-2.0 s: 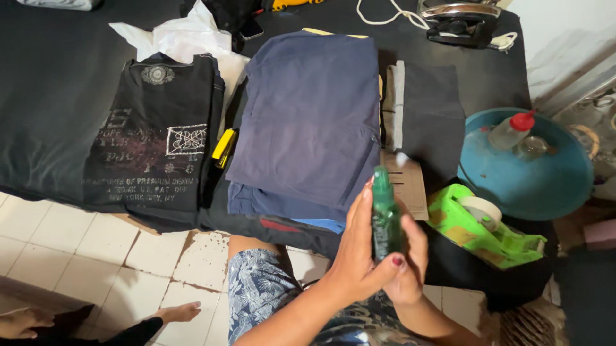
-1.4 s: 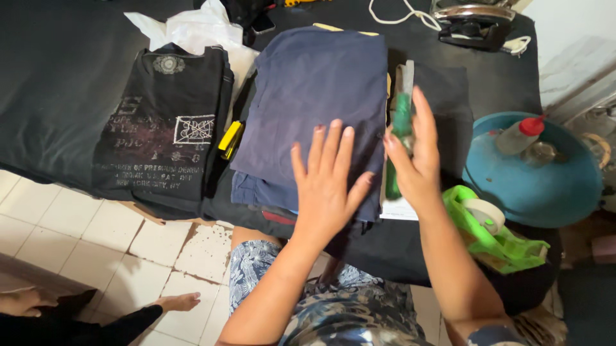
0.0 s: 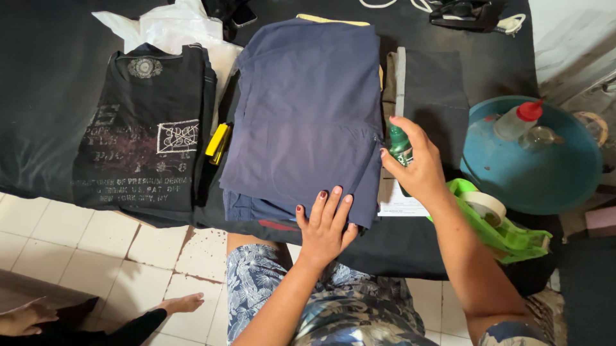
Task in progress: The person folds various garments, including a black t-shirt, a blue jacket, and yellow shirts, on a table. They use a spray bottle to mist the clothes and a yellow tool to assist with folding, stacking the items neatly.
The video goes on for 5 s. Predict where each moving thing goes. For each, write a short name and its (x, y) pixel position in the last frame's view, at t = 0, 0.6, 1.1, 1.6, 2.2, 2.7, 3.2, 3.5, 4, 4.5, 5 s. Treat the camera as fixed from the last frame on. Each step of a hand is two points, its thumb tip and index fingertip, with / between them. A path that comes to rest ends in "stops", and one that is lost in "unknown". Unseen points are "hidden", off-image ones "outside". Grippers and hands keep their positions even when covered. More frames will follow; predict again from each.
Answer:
green spray bottle: (401, 149) (389, 193) (411, 222) (372, 157) (384, 188) (429, 199) (393, 210) (380, 212) (573, 142) (502, 112) (476, 102)
folded navy blue garment: (304, 119) (304, 119) (297, 115) (285, 91) (294, 130) (327, 147) (281, 153) (274, 150) (408, 174) (456, 6) (419, 83)
left hand: (352, 219)/(347, 196) (358, 224)/(354, 194) (337, 193)/(342, 169) (257, 102)/(274, 103) (352, 221)/(360, 191) (269, 235)/(331, 217) (168, 238)/(211, 197) (172, 174)/(203, 178) (303, 167)/(309, 154) outside (389, 87)/(370, 72)
right hand: (384, 151)/(396, 118) (372, 197)/(384, 165) (404, 200)/(387, 146) (352, 134)/(365, 106) (366, 166)/(368, 143) (414, 177)/(400, 146) (367, 195)/(365, 156) (351, 200)/(349, 158) (534, 128)/(507, 77) unknown

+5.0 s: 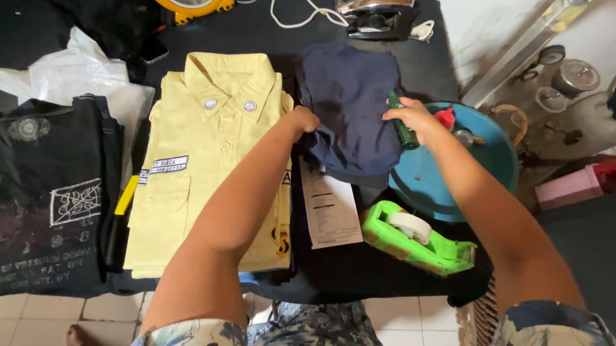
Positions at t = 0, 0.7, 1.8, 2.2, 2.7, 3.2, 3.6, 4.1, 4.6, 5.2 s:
green spray bottle: (403, 122) (536, 212) (212, 145) (230, 148) (257, 147) stops
folded navy blue garment: (351, 108) (376, 112) stops
left hand: (323, 114)/(306, 100) (375, 215)/(369, 172) (248, 211)/(212, 179) (233, 263)/(222, 235) (70, 311)/(54, 292) outside (17, 266)/(9, 239) (57, 256)/(42, 222) outside outside
right hand: (385, 116)/(385, 105) (513, 206)/(520, 173) (209, 166)/(198, 130) (220, 168)/(209, 136) (50, 283)/(25, 246) (38, 231)/(37, 198) (40, 234)/(39, 201) (72, 311)/(80, 280) outside outside

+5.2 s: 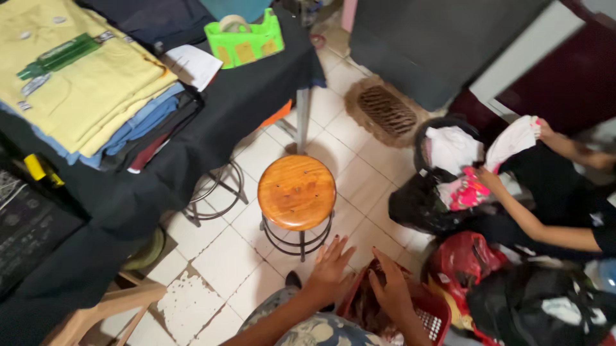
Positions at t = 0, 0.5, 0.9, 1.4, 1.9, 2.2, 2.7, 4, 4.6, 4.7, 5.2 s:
green tape dispenser: (244, 40) (244, 40) (244, 40) (244, 40) (251, 52) (252, 47) (248, 38) stops
round wooden stool: (296, 192) (306, 197) (311, 199) (310, 197) (310, 192) (307, 192) (305, 189) hidden hidden (284, 175) (284, 175)
black printed t-shirt: (24, 226) (24, 226) (24, 226) (24, 226) (24, 226) (24, 226) (24, 226) outside (17, 221) (2, 217) outside
left hand: (352, 275)/(353, 249) (341, 215)/(334, 192) (334, 171)/(322, 156) (332, 139)/(316, 130) (325, 147)/(307, 143) (324, 153)/(309, 147) (276, 203)/(266, 190) outside outside outside outside
right hand: (371, 274)/(375, 250) (363, 221)/(360, 200) (352, 152)/(341, 137) (304, 80)/(297, 55) (275, 70)/(280, 44) (278, 71)/(284, 41) (297, 160)/(290, 134) outside outside outside outside

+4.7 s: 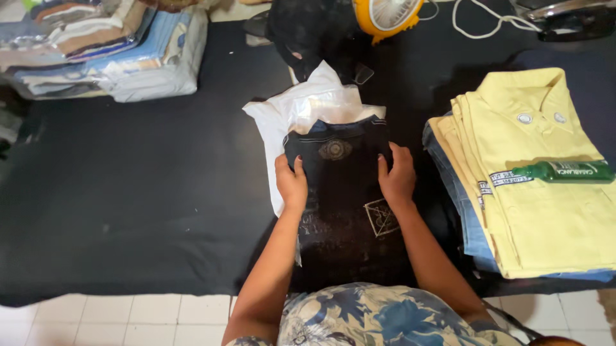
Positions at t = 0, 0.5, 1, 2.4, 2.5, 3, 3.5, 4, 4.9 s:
green spray bottle: (566, 172) (566, 172) (566, 172) (563, 158) (569, 161) (591, 150) (591, 135) outside outside
left hand: (299, 158)/(291, 157) (322, 163)/(293, 143) (337, 185)/(323, 158) (547, 286)/(545, 244) (548, 286)/(545, 243) (539, 282)/(540, 243) (537, 281)/(539, 243) (557, 270)/(552, 252) (477, 207)/(474, 191)
right hand: (379, 157)/(390, 143) (375, 164)/(396, 141) (350, 192)/(369, 159) (558, 174)/(541, 134) (560, 176)/(538, 134) (572, 154)/(550, 113) (591, 143)/(575, 115) outside outside

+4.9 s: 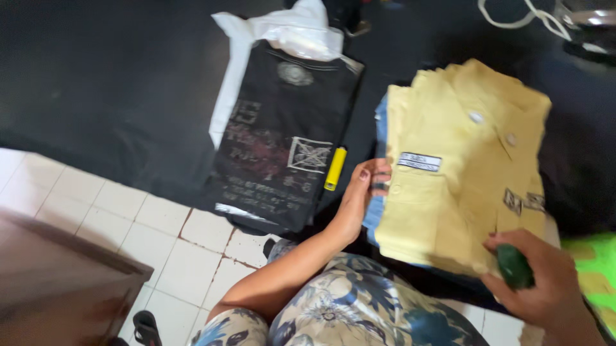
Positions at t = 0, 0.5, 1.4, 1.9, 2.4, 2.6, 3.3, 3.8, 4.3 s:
green spray bottle: (513, 264) (476, 241) (342, 206) (359, 125) (340, 149) (340, 146) (297, 140) (498, 220) (528, 222)
yellow uniform shirt: (462, 173) (453, 180) (300, 141) (277, 78) (285, 129) (281, 127) (271, 126) stops
left hand: (376, 173)/(389, 162) (393, 180)/(407, 178) (244, 120)/(270, 88) (208, 69)/(233, 55) (247, 143)/(260, 127) (246, 145)/(249, 122) (265, 171)/(261, 138) (309, 210)/(324, 188) (368, 245)/(387, 219)
right hand: (488, 273)/(502, 238) (461, 241)/(454, 237) (345, 156)/(337, 141) (363, 100)/(365, 95) (327, 140)/(345, 120) (327, 137)/(348, 115) (291, 147)/(308, 119) (487, 219)/(514, 200) (511, 221)/(539, 201)

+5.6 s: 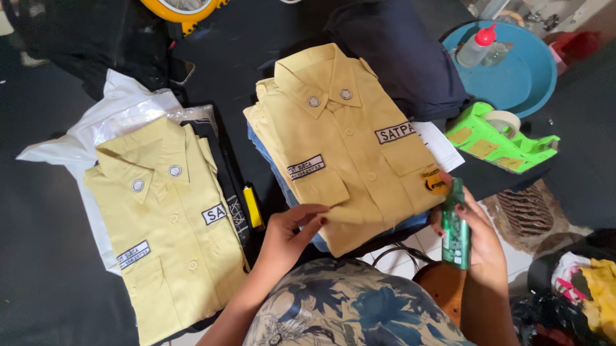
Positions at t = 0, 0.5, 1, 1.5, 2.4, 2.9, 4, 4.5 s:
green spray bottle: (455, 227) (463, 213) (472, 246) (466, 317) (290, 292) (283, 236) (302, 180) (391, 151)
yellow uniform shirt with orange badge: (351, 149) (355, 159) (354, 181) (355, 262) (176, 229) (184, 223) (151, 206) (151, 206)
left hand: (322, 221)/(325, 208) (320, 232)/(319, 196) (283, 226)/(307, 214) (284, 274)/(307, 253) (154, 279)/(165, 255) (120, 214)/(134, 209) (118, 229)/(100, 204) (116, 256)/(85, 230)
right hand: (457, 211)/(441, 176) (460, 198)/(444, 165) (487, 244)/(464, 204) (486, 292)/(461, 242) (280, 284)/(269, 256) (269, 227)/(258, 207) (285, 188)/(295, 148) (376, 159)/(385, 132)

